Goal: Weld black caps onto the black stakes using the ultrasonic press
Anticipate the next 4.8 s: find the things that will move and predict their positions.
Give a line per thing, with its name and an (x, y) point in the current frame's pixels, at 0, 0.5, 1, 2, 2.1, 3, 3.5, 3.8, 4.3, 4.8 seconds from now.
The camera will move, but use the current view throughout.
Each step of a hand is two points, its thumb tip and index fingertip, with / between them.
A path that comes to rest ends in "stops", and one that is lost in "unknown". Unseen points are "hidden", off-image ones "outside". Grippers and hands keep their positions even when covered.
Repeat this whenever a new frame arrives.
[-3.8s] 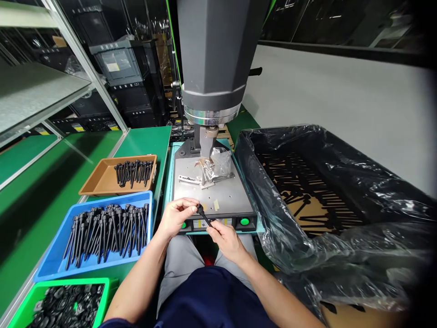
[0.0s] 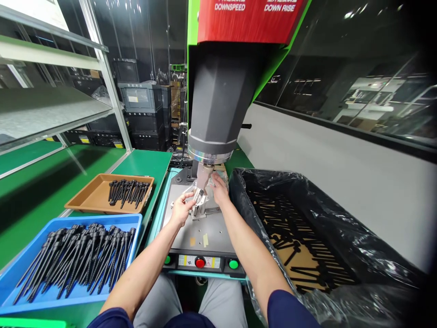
clear plastic film: (208, 185) (212, 190) (215, 193) (219, 196) stops
left hand: (198, 201)/(194, 194) (199, 202)/(194, 193) (199, 202)/(194, 192) (163, 251)/(154, 238) (162, 253)/(155, 241) (163, 256)/(158, 242) (173, 238)/(172, 229) (192, 213)/(190, 206) (194, 202)/(194, 199) (197, 200)/(195, 196)
right hand: (213, 179)/(211, 176) (219, 188)/(219, 183) (222, 195)/(220, 194) (236, 255)/(239, 244) (236, 260)/(241, 246) (236, 264)/(244, 249) (236, 264)/(243, 249) (242, 259)/(244, 250) (208, 230)/(206, 225) (204, 196)/(206, 189)

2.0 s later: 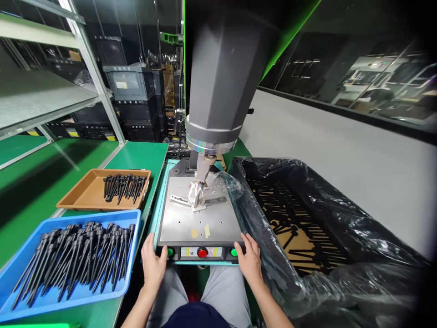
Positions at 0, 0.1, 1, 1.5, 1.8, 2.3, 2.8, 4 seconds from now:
black plastic stake: (199, 194) (199, 194) (199, 194) (199, 194) (199, 194) (199, 194) (200, 195) (205, 227)
small black cap: hidden hidden hidden hidden hidden hidden (202, 184) (204, 223)
clear plastic film: (218, 186) (218, 186) (218, 186) (218, 186) (218, 186) (220, 188) (221, 188) (217, 195)
left hand: (165, 245)/(155, 233) (163, 247)/(155, 235) (164, 250)/(159, 236) (174, 233)/(172, 223) (192, 207)/(190, 199) (194, 196)/(194, 192) (197, 193)/(195, 189) (202, 235)/(200, 223)
right hand: (237, 243)/(240, 233) (237, 248)/(241, 235) (238, 252)/(244, 237) (238, 252)/(244, 237) (243, 247)/(245, 238) (210, 222)/(207, 216) (203, 189)/(206, 181) (200, 228)/(202, 219)

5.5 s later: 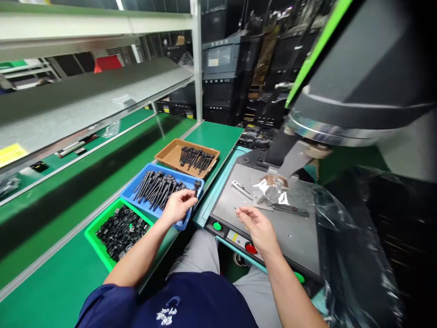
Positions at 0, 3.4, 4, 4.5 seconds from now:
black plastic stake: hidden outside (263, 250) (266, 249)
small black cap: hidden (228, 206) (261, 232) (261, 230)
left hand: (198, 199)/(196, 199) (229, 211)/(227, 202) (259, 234)/(257, 225) (259, 231)/(257, 226)
right hand: (239, 212)/(239, 209) outside (261, 244)/(252, 252) (263, 242)/(255, 252)

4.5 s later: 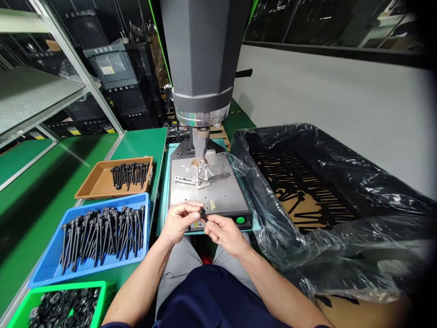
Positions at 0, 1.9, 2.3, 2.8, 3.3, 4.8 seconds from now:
black plastic stake: (211, 224) hidden (206, 171) (204, 168) (203, 170) (201, 173)
small black cap: (202, 212) hidden (205, 165) stops
left hand: (200, 215)/(198, 211) (208, 174)/(203, 172) (208, 174)/(205, 171) (208, 175)/(204, 172) (208, 177)/(205, 174) (182, 209)/(182, 206)

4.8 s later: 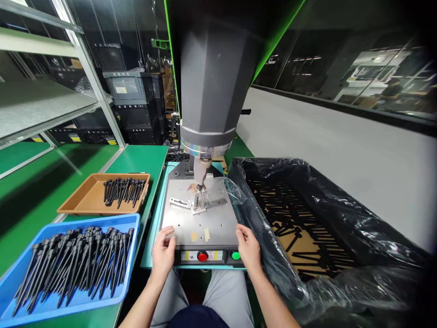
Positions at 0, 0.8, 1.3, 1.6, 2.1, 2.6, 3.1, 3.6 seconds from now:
clear plastic film: (217, 192) (217, 192) (217, 192) (217, 192) (219, 195) (220, 195) (218, 195) (211, 199)
black plastic stake: (198, 197) (198, 197) (198, 197) (198, 197) (198, 197) (200, 197) (202, 195) (207, 260)
small black cap: (201, 188) hidden hidden hidden hidden (202, 189) (204, 187) (208, 236)
left hand: (175, 236)/(175, 232) (166, 255)/(159, 239) (165, 241)/(161, 235) (193, 224)/(192, 213) (201, 210)/(199, 200) (201, 207)/(199, 198) (200, 208)/(199, 200) (194, 226)/(195, 221)
right hand: (237, 229)/(236, 225) (238, 254)/(248, 240) (239, 254)/(247, 240) (241, 252)/(247, 241) (215, 234)/(214, 229) (204, 198)/(206, 190) (200, 187)/(200, 186) (204, 237)/(208, 234)

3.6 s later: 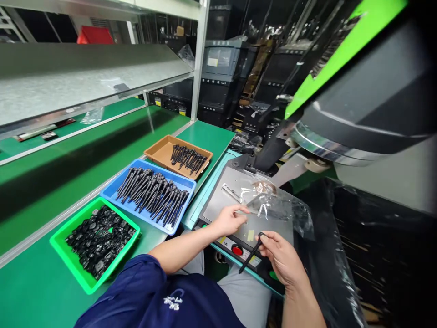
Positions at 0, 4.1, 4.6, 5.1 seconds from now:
left hand: (248, 219)/(249, 214) (147, 186)/(143, 187) (114, 219)/(112, 219) (111, 234)/(115, 230)

